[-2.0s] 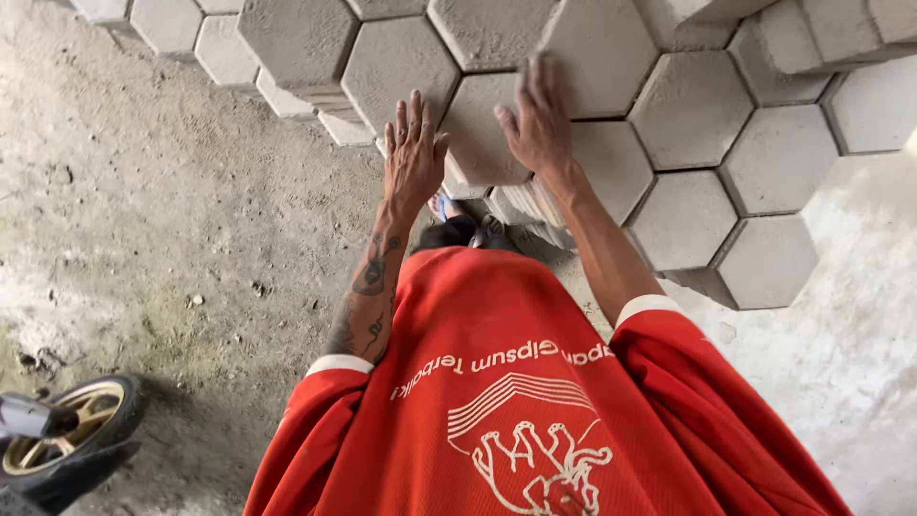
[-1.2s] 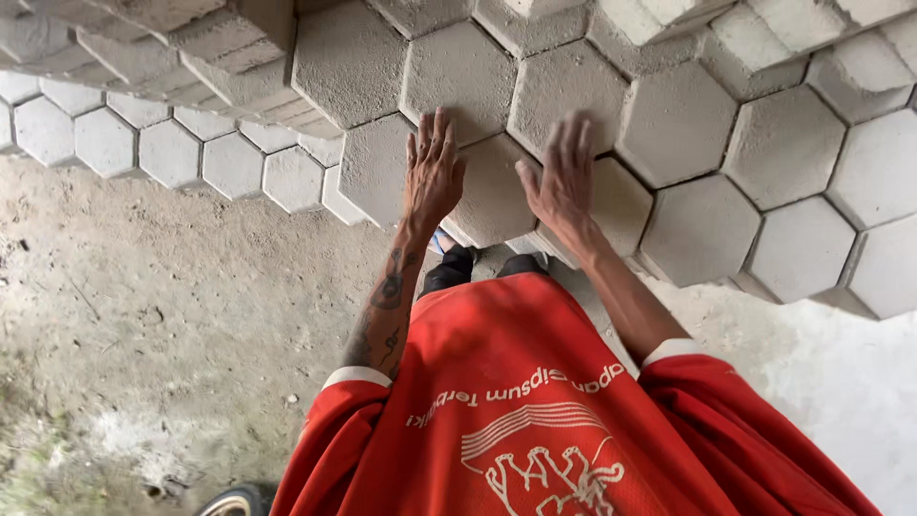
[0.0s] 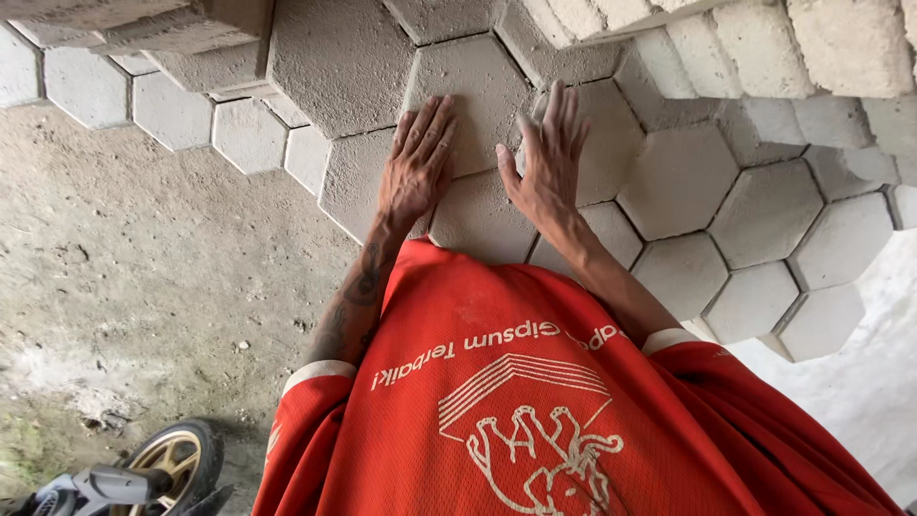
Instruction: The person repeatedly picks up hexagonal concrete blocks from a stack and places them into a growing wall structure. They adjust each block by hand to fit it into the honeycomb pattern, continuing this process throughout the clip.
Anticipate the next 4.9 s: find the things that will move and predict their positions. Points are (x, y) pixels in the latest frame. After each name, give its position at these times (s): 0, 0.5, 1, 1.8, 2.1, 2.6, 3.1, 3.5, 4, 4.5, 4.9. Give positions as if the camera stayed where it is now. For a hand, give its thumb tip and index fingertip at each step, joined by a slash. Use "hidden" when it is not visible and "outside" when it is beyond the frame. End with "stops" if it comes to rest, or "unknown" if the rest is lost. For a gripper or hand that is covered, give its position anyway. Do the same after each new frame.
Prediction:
left hand: (455, 149)/(458, 117) (451, 151)/(459, 118) (444, 160)/(454, 127) (380, 247)/(361, 215) (383, 231)/(367, 193) (308, 187)/(308, 144) (392, 141)/(380, 74) (400, 176)/(404, 125) (387, 215)/(393, 157) (368, 231)/(382, 182) (357, 227)/(351, 181)
right hand: (505, 144)/(516, 112) (496, 164)/(513, 152) (497, 207)/(532, 170) (455, 232)/(471, 184) (438, 227)/(464, 172) (369, 128)/(404, 71) (383, 169)/(402, 137) (431, 181)/(447, 151) (444, 169)/(445, 131) (421, 202)/(410, 180) (400, 208)/(403, 181)

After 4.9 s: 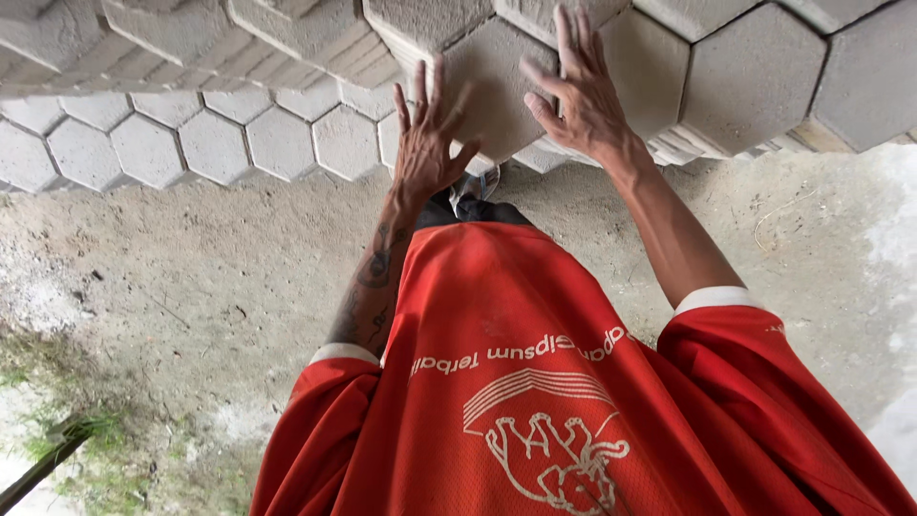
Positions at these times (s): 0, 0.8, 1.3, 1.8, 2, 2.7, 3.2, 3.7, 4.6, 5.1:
gray hexagonal concrete block: hidden hidden hidden hidden hidden hidden hidden outside (343, 212) (394, 127)
left hand: (484, 138)/(470, 81) (480, 149)/(473, 107) (376, 104)/(377, 80) unknown
right hand: (527, 91)/(518, 70) (520, 110)/(510, 83) (472, 102)/(472, 63) unknown

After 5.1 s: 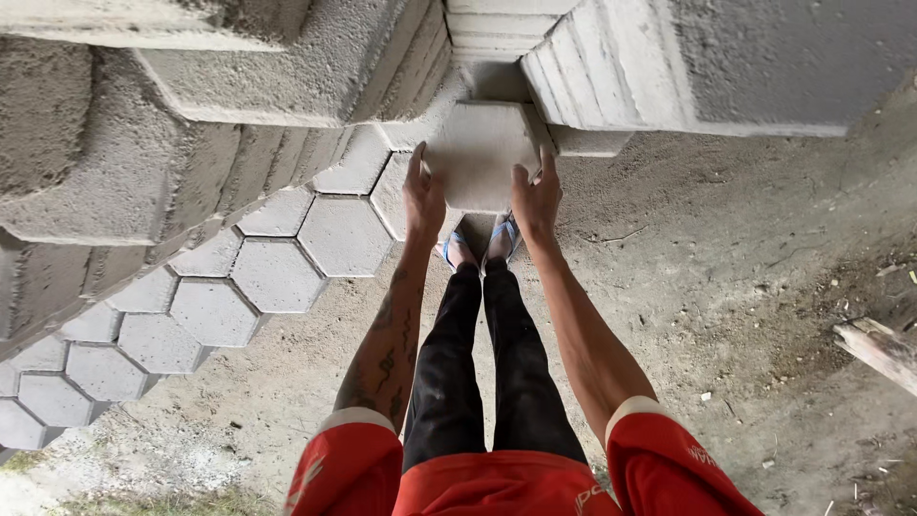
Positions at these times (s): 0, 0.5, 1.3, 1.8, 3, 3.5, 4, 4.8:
gray hexagonal concrete block: (484, 155) (486, 115) stops
gray hexagonal concrete block: hidden hidden hidden hidden hidden hidden (503, 303) (483, 153)
left hand: (435, 179)/(422, 144) (440, 145)/(452, 144) (437, 234)/(435, 223) unknown
right hand: (519, 168)/(542, 139) (529, 137)/(514, 154) (516, 221)/(524, 216) unknown

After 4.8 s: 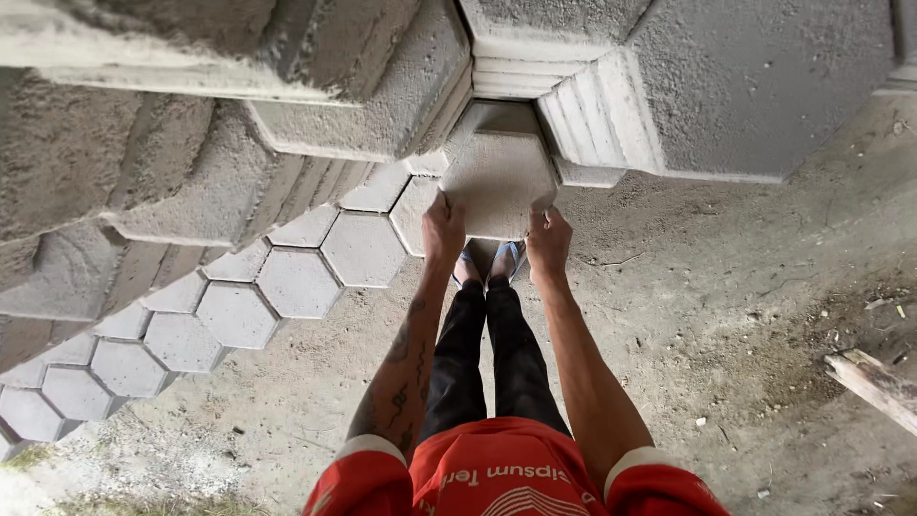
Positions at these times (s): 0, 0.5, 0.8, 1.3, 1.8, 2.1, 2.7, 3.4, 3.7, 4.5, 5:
gray hexagonal concrete block: (497, 183) (498, 154) (500, 145) (502, 143) (498, 130) stops
gray hexagonal concrete block: hidden hidden hidden hidden hidden hidden hidden hidden hidden (515, 235) (503, 165)
left hand: (459, 206)/(458, 215) (458, 183)/(445, 163) (457, 183)/(452, 169) (467, 193)/(449, 173) (388, 294)/(402, 262) unknown
right hand: (535, 204)/(537, 199) (541, 182)/(532, 177) (539, 176)/(540, 169) (540, 171)/(546, 173) (536, 219)/(530, 189) unknown

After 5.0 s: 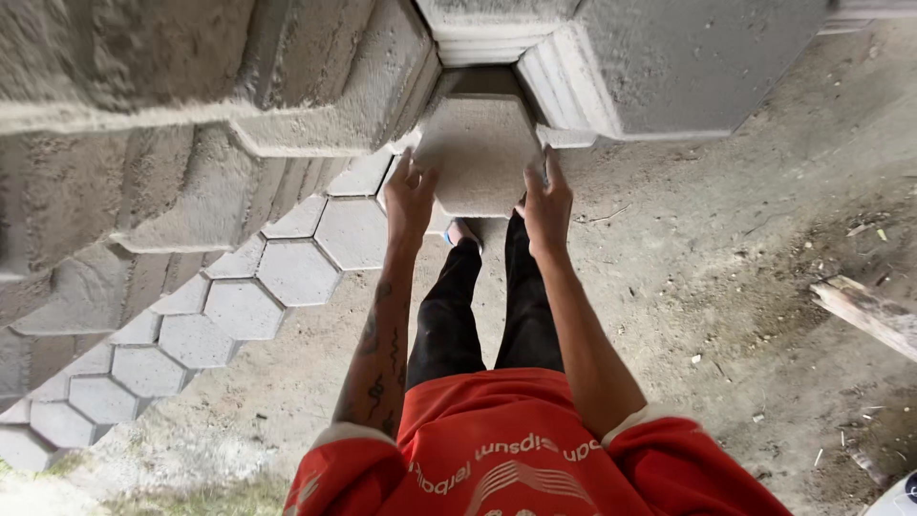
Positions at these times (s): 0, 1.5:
gray hexagonal concrete block: (477, 155) (461, 323)
left hand: (440, 165)/(416, 142) (271, 334)/(287, 252)

